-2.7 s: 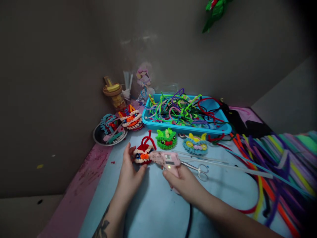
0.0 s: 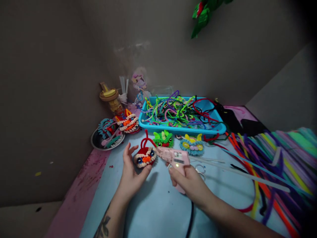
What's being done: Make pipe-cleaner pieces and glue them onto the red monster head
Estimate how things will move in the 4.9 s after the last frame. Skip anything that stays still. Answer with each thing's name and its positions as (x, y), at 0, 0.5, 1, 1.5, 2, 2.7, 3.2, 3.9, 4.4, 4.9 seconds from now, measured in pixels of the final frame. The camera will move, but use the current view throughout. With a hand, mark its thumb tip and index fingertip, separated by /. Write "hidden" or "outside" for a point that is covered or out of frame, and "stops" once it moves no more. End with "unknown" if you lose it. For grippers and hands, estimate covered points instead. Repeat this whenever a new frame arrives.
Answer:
pink hot glue gun: (176, 159) (175, 160) (176, 162) (179, 166) (216, 146) (205, 147) (204, 148) (200, 149) (154, 139) (154, 140)
left hand: (149, 164)/(132, 143) (150, 158)/(132, 141) (142, 159)/(126, 143) (134, 157)/(125, 149) (152, 155)/(151, 152) (152, 152)/(153, 154) (155, 153)/(155, 153) (139, 158)/(139, 152) (135, 160)/(137, 157) unknown
right hand: (168, 169)/(172, 178) (166, 172)/(174, 184) (168, 174)/(168, 175) (172, 184)/(170, 184) (205, 149)/(202, 154) (195, 153)/(192, 161) (193, 153)/(190, 161) (190, 155)/(186, 156) (143, 154)/(137, 151) (141, 153)/(138, 150)

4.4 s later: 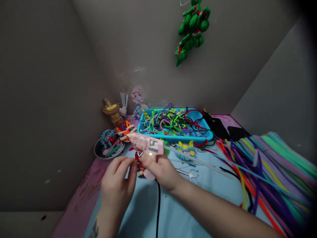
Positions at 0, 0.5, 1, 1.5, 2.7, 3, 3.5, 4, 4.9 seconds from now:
pink hot glue gun: (150, 145) (150, 145) (168, 151) (174, 151) (203, 166) (199, 186) (190, 180) (184, 164) (180, 162)
right hand: (141, 156)/(136, 156) (139, 155)/(137, 155) (158, 165)/(155, 159) (171, 162)/(163, 150) (211, 177)/(190, 157) (207, 202)/(183, 192) (195, 197)/(173, 178) (178, 173)/(172, 169) (175, 168)/(171, 169)

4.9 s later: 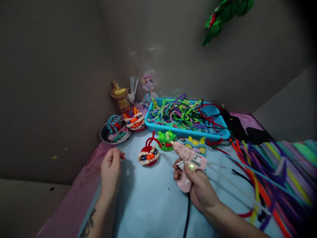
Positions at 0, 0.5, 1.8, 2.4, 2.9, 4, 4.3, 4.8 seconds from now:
pink hot glue gun: (191, 158) (199, 163) (197, 168) (195, 169) (195, 168) (160, 184) (175, 181) (180, 185)
blue plastic craft eye: (143, 158) (143, 158) (143, 158) (144, 158) (143, 161) (132, 162) (140, 170) (140, 170)
left hand: (123, 150)/(125, 152) (139, 160)/(140, 162) (115, 152)/(112, 156) (142, 159)/(142, 163) (140, 162)/(141, 166) (128, 169)/(127, 177) (124, 171)/(122, 179) (135, 167)/(138, 168)
right hand: (185, 163)/(179, 163) (188, 168)/(184, 168) (186, 175)/(181, 176) (184, 176)/(181, 185) (183, 178)/(180, 186) (154, 191)/(147, 188) (165, 187)/(156, 175) (172, 191)/(164, 180)

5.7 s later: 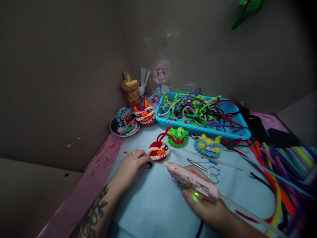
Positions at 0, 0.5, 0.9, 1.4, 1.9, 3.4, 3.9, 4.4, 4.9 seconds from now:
pink hot glue gun: (194, 182) (193, 183) (193, 183) (193, 183) (193, 182) (185, 184) stops
blue plastic craft eye: (149, 165) (150, 166) (150, 167) (150, 168) (146, 165) (152, 175) stops
left hand: (148, 163)/(152, 162) (148, 167)/(149, 167) (147, 167)/(148, 169) (146, 169)/(147, 169) (145, 170)/(144, 162) (144, 177)/(149, 179) (146, 179)/(151, 179) (145, 178)/(150, 178) (144, 176)/(149, 177)

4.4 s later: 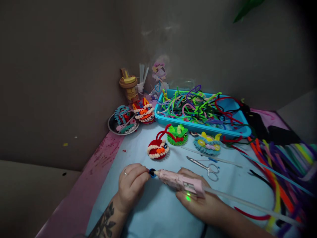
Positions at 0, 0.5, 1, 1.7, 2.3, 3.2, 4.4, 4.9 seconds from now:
pink hot glue gun: (182, 182) (183, 181) (182, 183) (198, 166) stops
blue plastic craft eye: (152, 173) (151, 172) (150, 170) (150, 153) (153, 151) (155, 152) hidden hidden
left hand: (144, 177)/(149, 177) (143, 175)/(148, 176) (142, 173)/(147, 175) (148, 152)/(146, 155) (149, 150)/(149, 152) (153, 148)/(154, 146) (155, 148)/(153, 140) (154, 149)/(151, 139)
right hand: (179, 193)/(166, 181) (181, 192)/(169, 184) (181, 194)/(163, 177) (185, 171)/(182, 172) stops

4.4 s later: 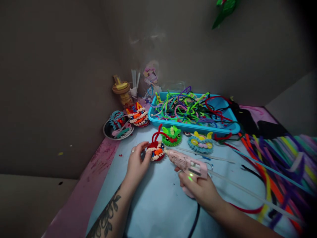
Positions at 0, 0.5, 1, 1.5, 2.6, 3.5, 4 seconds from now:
pink hot glue gun: (190, 167) (190, 167) (196, 161) (196, 160) (169, 145) (169, 156) (169, 156)
red pipe-cleaner monster head: (156, 151) (155, 151) (157, 150) (151, 155) (151, 158) (142, 153) (143, 154)
blue plastic craft eye: hidden hidden (152, 154) (145, 158) (145, 161) (136, 156) (136, 156)
left hand: (150, 151)/(148, 144) (149, 153)/(146, 142) (162, 159)/(147, 133) (155, 170)/(145, 136) (156, 169)/(141, 139) (148, 160)/(131, 135) (149, 161)/(133, 136)
right hand: (178, 173)/(176, 171) (178, 173)/(176, 172) (185, 166)/(183, 174) (186, 166)/(182, 171) (162, 154)/(159, 140) (165, 165)/(154, 152) (164, 165)/(156, 154)

